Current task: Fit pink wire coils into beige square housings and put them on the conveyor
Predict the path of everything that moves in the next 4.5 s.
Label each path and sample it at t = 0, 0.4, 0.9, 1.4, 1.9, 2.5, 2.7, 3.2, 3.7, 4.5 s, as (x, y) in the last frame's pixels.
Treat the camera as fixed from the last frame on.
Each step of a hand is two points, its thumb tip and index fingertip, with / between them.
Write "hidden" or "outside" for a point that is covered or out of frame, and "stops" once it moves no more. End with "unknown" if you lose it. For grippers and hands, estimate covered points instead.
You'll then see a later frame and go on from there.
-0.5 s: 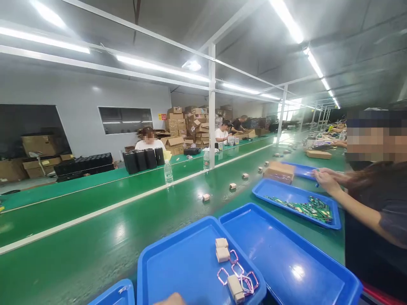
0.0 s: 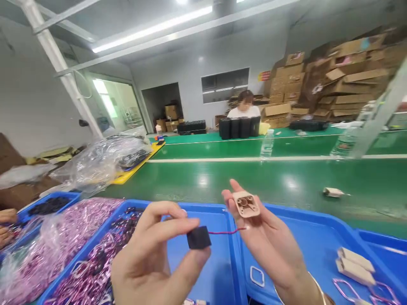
beige square housing: (246, 204) (229, 221) (223, 224) (218, 225) (217, 226) (215, 222) (214, 224) (207, 229) (209, 230) (213, 225)
black block with red wire: (199, 237) (209, 237) (217, 236) (218, 232) (215, 228) (213, 227) (214, 228) (210, 233) (213, 229) (216, 225)
right hand: (254, 193)/(239, 184) (241, 206)/(227, 198) (234, 210)/(220, 203) (229, 212)/(219, 205) (227, 214)/(216, 206) (228, 219)/(221, 200) (227, 219)/(220, 202) (221, 222)/(213, 205) (221, 220)/(211, 207) (222, 214)/(214, 208)

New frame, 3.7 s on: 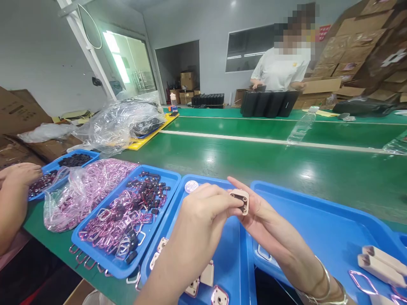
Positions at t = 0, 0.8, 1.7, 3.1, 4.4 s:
beige square housing: (240, 202) (244, 197) (262, 185) (270, 206) (270, 206)
beige square housing: (219, 297) (219, 297) (219, 297) (219, 241) (222, 258)
black block with red wire: hidden hidden hidden (136, 244) (211, 247)
left hand: (235, 207)/(249, 211) (240, 199)/(248, 199) unknown
right hand: (247, 193)/(232, 179) (246, 188)/(236, 181) (248, 179)/(247, 178) (223, 233)/(213, 229) (224, 248)/(212, 238)

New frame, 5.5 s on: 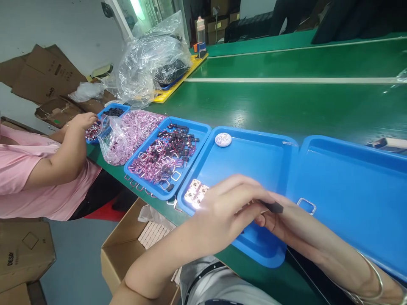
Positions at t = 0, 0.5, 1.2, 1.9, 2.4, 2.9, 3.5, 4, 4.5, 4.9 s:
beige square housing: hidden (255, 201) (261, 203) (269, 208) (259, 208) (317, 179) (395, 139) stops
black block with red wire: (274, 207) (238, 200) (248, 205) (249, 206) (249, 207) hidden hidden hidden hidden hidden
beige square housing: (236, 209) (236, 209) (236, 209) (236, 209) (236, 209) (236, 209) (249, 209) (268, 207) stops
black block with red wire: hidden hidden hidden hidden hidden hidden hidden hidden (165, 173) (192, 185)
left hand: (264, 204)/(279, 204) (244, 202)/(245, 186) (251, 212)/(245, 212) (251, 208)/(255, 203) (250, 207)/(248, 208) (153, 197)/(150, 192) (160, 181)/(161, 181) (151, 166)/(151, 166) (164, 175)/(165, 172) (199, 195)/(184, 175)
right hand: (257, 190)/(257, 203) (257, 195)/(251, 184) (259, 198)/(247, 191) (258, 199)/(245, 195) (254, 204)/(243, 201) unknown

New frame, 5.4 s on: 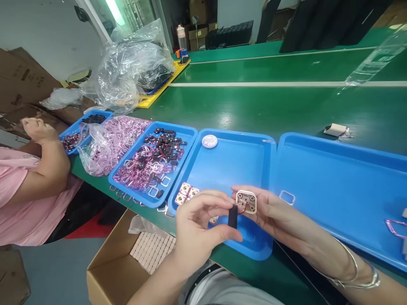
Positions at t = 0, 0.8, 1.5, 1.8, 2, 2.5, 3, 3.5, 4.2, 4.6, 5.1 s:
beige square housing: (246, 202) (244, 208) (242, 216) (242, 220) (252, 230) (248, 230) (243, 224) (239, 219) (240, 216) (241, 213) (239, 215)
black block with red wire: (233, 217) (230, 204) (236, 213) (229, 211) (229, 213) (232, 218) (232, 217) (230, 203) (234, 214) (237, 213) (235, 216)
left hand: (247, 240)/(230, 206) (248, 221)/(231, 198) (249, 222)/(239, 207) (246, 227)/(229, 205) (246, 231)/(229, 209) (252, 239)/(237, 216) (250, 228)/(229, 208) (244, 210)/(230, 198) (237, 216)/(242, 210) (235, 212)/(243, 213) (234, 212)/(238, 217)
right hand: (251, 199)/(235, 189) (250, 207)/(230, 193) (248, 205)/(235, 216) (248, 211)/(232, 214) (251, 203)/(241, 230) (248, 206)/(241, 231) (248, 210)/(231, 209) (244, 207)/(231, 205) (243, 201)/(232, 210) (242, 199)/(231, 207) (240, 200)/(232, 210)

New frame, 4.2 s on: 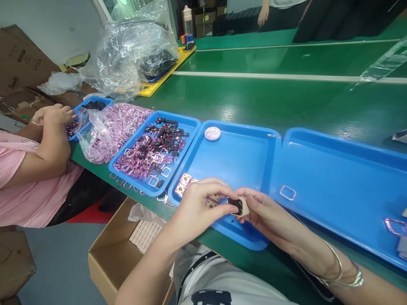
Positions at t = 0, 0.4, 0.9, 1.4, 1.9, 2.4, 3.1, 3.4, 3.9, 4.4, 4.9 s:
beige square housing: (241, 207) (244, 203) (240, 205) (242, 204) (241, 202) (239, 202) (245, 195) (273, 205) (288, 172) (329, 106) outside
beige square housing: hidden hidden hidden hidden hidden hidden hidden hidden hidden (214, 193) (225, 189)
left hand: (238, 207)/(244, 201) (236, 203)/(244, 204) (236, 203)/(239, 208) (242, 202)/(243, 207) (237, 204)/(240, 202) (241, 206)/(238, 202) (243, 210)/(240, 188) (245, 212)/(246, 191) (238, 200)/(228, 181) (147, 196)/(142, 187) (149, 182)/(150, 178)
right hand: (245, 192)/(233, 201) (244, 190)/(232, 198) (242, 191)/(233, 201) (242, 190)/(235, 203) (244, 190)/(234, 197) (243, 190)/(233, 197) (248, 213)/(257, 191) (251, 229)/(252, 203) (270, 174)/(265, 190) (324, 89)/(310, 92) (220, 206)/(207, 204)

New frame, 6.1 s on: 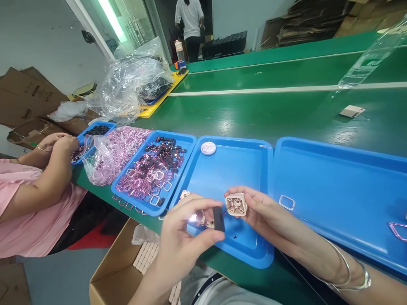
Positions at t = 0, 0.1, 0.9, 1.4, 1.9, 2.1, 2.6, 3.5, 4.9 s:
beige square housing: (236, 205) (236, 205) (236, 208) (234, 212) (235, 211) (234, 214) (233, 217) (233, 216) (311, 139)
black block with red wire: (218, 219) (224, 217) (237, 218) (232, 213) (229, 212) (227, 215) (227, 217) (226, 214) hidden
left hand: (224, 231)/(222, 206) (230, 228)/(227, 205) (243, 228)/(242, 206) (234, 223)/(235, 201) (231, 221)/(232, 205) (229, 225)/(229, 209) (226, 221)/(228, 219) (230, 217)/(229, 219) (151, 207)/(153, 203)
right hand: (242, 190)/(230, 192) (241, 191)/(229, 193) (238, 197)/(226, 198) (236, 200)/(226, 200) (235, 204)/(227, 200) (236, 207)/(228, 200) (234, 209)/(226, 205) (232, 207)/(225, 206) unknown

